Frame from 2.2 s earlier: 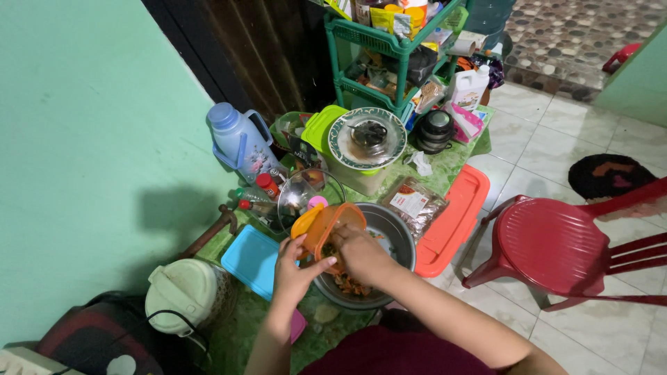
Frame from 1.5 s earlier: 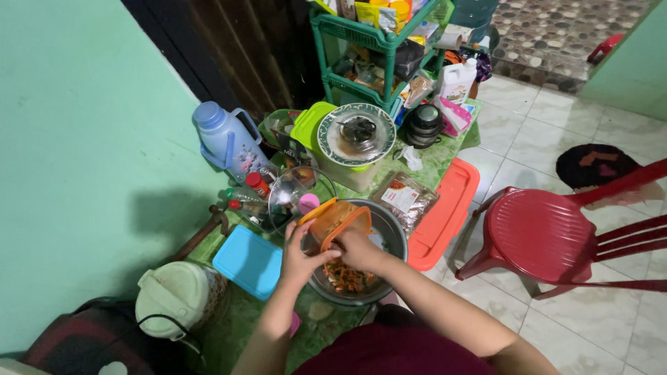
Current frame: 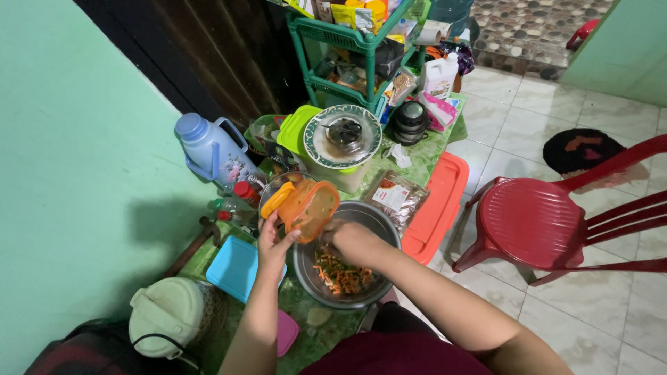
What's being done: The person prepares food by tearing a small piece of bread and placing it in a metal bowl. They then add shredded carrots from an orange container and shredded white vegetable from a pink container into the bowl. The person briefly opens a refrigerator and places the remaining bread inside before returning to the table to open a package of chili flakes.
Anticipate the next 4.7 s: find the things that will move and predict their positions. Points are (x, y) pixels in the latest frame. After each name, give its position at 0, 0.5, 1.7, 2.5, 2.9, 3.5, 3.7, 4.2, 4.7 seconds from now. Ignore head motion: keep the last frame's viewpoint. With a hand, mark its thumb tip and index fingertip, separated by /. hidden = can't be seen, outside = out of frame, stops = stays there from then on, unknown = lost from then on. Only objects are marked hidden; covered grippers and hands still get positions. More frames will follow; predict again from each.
left hand: (299, 232)/(282, 208) (303, 237)/(290, 211) (308, 229)/(283, 205) (314, 236)/(292, 208) (306, 235)/(282, 209) (314, 237)/(288, 212) (310, 234)/(286, 212) (314, 237)/(296, 215) (304, 231)/(286, 213)
right hand: (326, 252)/(322, 245) (309, 239)/(302, 229) (315, 243)/(320, 235) (319, 241)/(307, 228) (347, 245)/(334, 234) (332, 258)/(318, 244) (342, 246)/(331, 233) (325, 243)/(318, 224) (340, 257)/(331, 247)

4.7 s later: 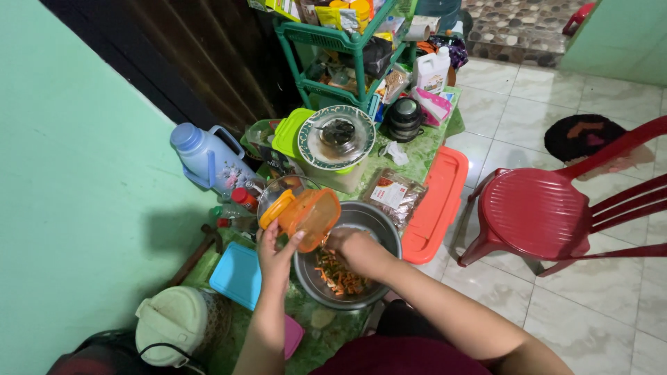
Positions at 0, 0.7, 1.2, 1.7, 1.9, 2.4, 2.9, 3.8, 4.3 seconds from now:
orange plastic container with hinged lid: (310, 217) (313, 221) (304, 219) (305, 229) (280, 240) (270, 281) (288, 301) outside (283, 371)
left hand: (301, 234)/(282, 217) (306, 239)/(289, 219) (305, 234)/(283, 219) (312, 247)/(290, 233) (292, 254)/(272, 246) (283, 299)/(289, 289) (306, 311)/(316, 299) outside (300, 355)/(303, 357)
right hand: (338, 258)/(329, 249) (328, 251)/(318, 244) (345, 251)/(342, 240) (338, 250)/(337, 252) (355, 239)/(359, 235) (355, 243)/(360, 243) (349, 262)/(347, 249) (334, 331)/(332, 322) (330, 322)/(325, 313)

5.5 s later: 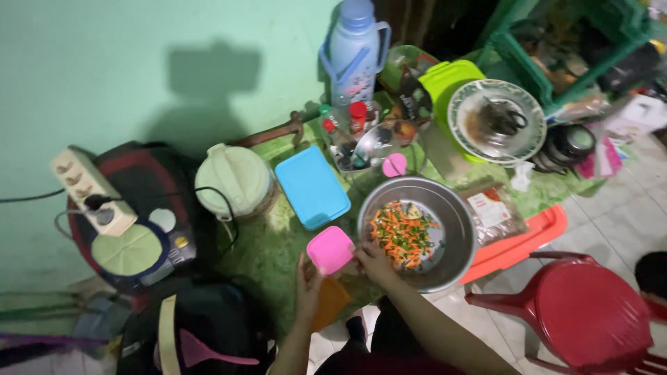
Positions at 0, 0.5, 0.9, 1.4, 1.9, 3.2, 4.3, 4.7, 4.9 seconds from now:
small clear container with hinged pink lid: (331, 251) (397, 264) (460, 301) (485, 337) (485, 340) (422, 252) (421, 219) (423, 225) (427, 227)
peeled onion half: hidden hidden hidden (446, 305) (456, 308) (450, 256) (434, 260) (443, 244) (433, 228)
left hand: (324, 274)/(303, 256) (381, 278)/(369, 236) (422, 302)/(431, 253) (427, 332)/(447, 273) (433, 356)/(458, 271) (406, 276)/(400, 226) (396, 241)/(405, 201) (402, 251)/(402, 201) (406, 254)/(405, 204)
right hand: (352, 249)/(356, 258) (415, 280)/(419, 281) (443, 336)/(457, 308) (497, 342)/(506, 330) (562, 300)/(536, 294) (459, 265)/(446, 248) (446, 260)/(431, 249) (439, 250)/(441, 232) (429, 243)/(443, 225)

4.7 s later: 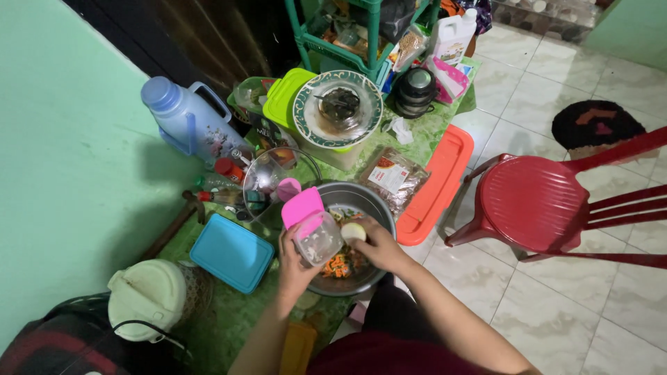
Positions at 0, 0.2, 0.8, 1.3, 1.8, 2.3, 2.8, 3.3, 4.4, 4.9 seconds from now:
small clear container with hinged pink lid: (317, 236) (319, 237) (317, 236) (322, 232) (322, 234) (325, 231) (324, 232) (327, 221) (318, 206) (318, 206)
peeled onion half: (353, 233) (330, 231) (322, 251) (316, 234) (330, 238) (320, 243) (329, 245) hidden (325, 217) (329, 219)
left hand: (328, 261)/(298, 223) (331, 262)/(301, 224) (332, 262)/(300, 224) (340, 263)/(311, 222) (334, 262)/(304, 217) (334, 267)/(309, 219) (333, 260)/(309, 215) (322, 251)/(314, 211) (301, 228)/(313, 199) (302, 232)/(311, 200)
right hand: (353, 241)/(347, 225) (336, 245)/(336, 223) (331, 258)/(326, 243) (329, 248)/(322, 231) (342, 250)/(333, 235) (334, 261)/(321, 253) (341, 253)/(328, 240) (343, 234)/(333, 225) (334, 226)/(329, 214) (337, 226)/(329, 214)

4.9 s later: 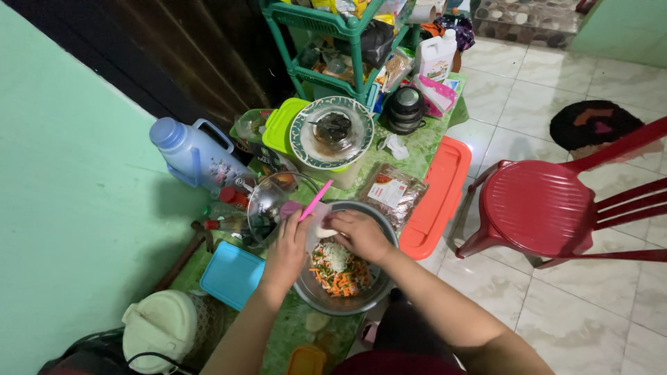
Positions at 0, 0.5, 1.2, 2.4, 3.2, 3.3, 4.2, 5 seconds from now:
small clear container with hinged pink lid: (316, 221) (319, 220) (306, 225) (304, 217) (293, 217) (297, 219) (309, 220) (305, 220)
peeled onion half: (326, 232) hidden hidden (332, 275) (339, 268) (331, 271) (339, 269) (343, 227)
left hand: (302, 247)/(308, 215) (304, 242)/(310, 214) (305, 246)/(292, 220) (305, 236)/(286, 213) (307, 238)/(272, 210) (312, 240)/(277, 210) (311, 237)/(292, 215) (319, 243)/(288, 212)
right hand: (335, 238)/(326, 227) (332, 240)/(325, 229) (339, 270)/(313, 222) (339, 279)/(315, 246) (346, 278)/(315, 234) (337, 277)/(306, 223) (346, 273)/(316, 224) (349, 237)/(346, 216)

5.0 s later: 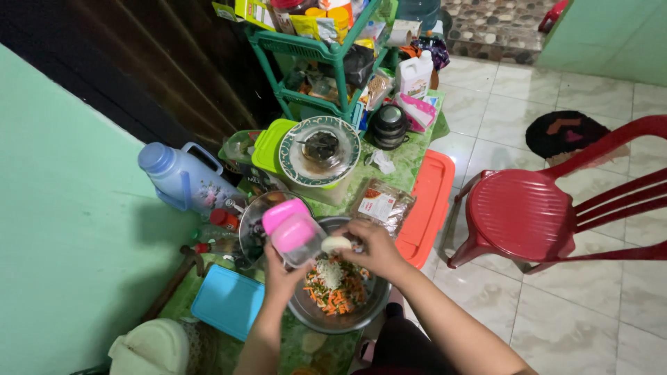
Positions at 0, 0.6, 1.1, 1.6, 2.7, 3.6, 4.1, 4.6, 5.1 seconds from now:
orange plastic container with hinged lid: (305, 372) (305, 372) (305, 372) (305, 372) (305, 372) (305, 372) (305, 372) outside outside
small clear container with hinged pink lid: (298, 240) (315, 265) (312, 282) (342, 295) (344, 303) (354, 300) (357, 308) (312, 362) outside
peeled onion half: (336, 245) (317, 277) (317, 290) (341, 306) hidden hidden hidden hidden hidden
left hand: (313, 262)/(280, 233) (332, 290)/(303, 260) (328, 310)/(294, 277) (348, 331)/(319, 277) (332, 315)/(328, 281) (344, 327)/(322, 295) (335, 320)/(335, 307) outside outside
right hand: (342, 254)/(339, 234) (327, 282)/(325, 277) (352, 262)/(346, 254) (344, 252)/(346, 252) (373, 319)/(354, 309) (359, 265)/(358, 272) (350, 294)/(347, 290) (315, 357)/(308, 335) (321, 370)/(311, 352)

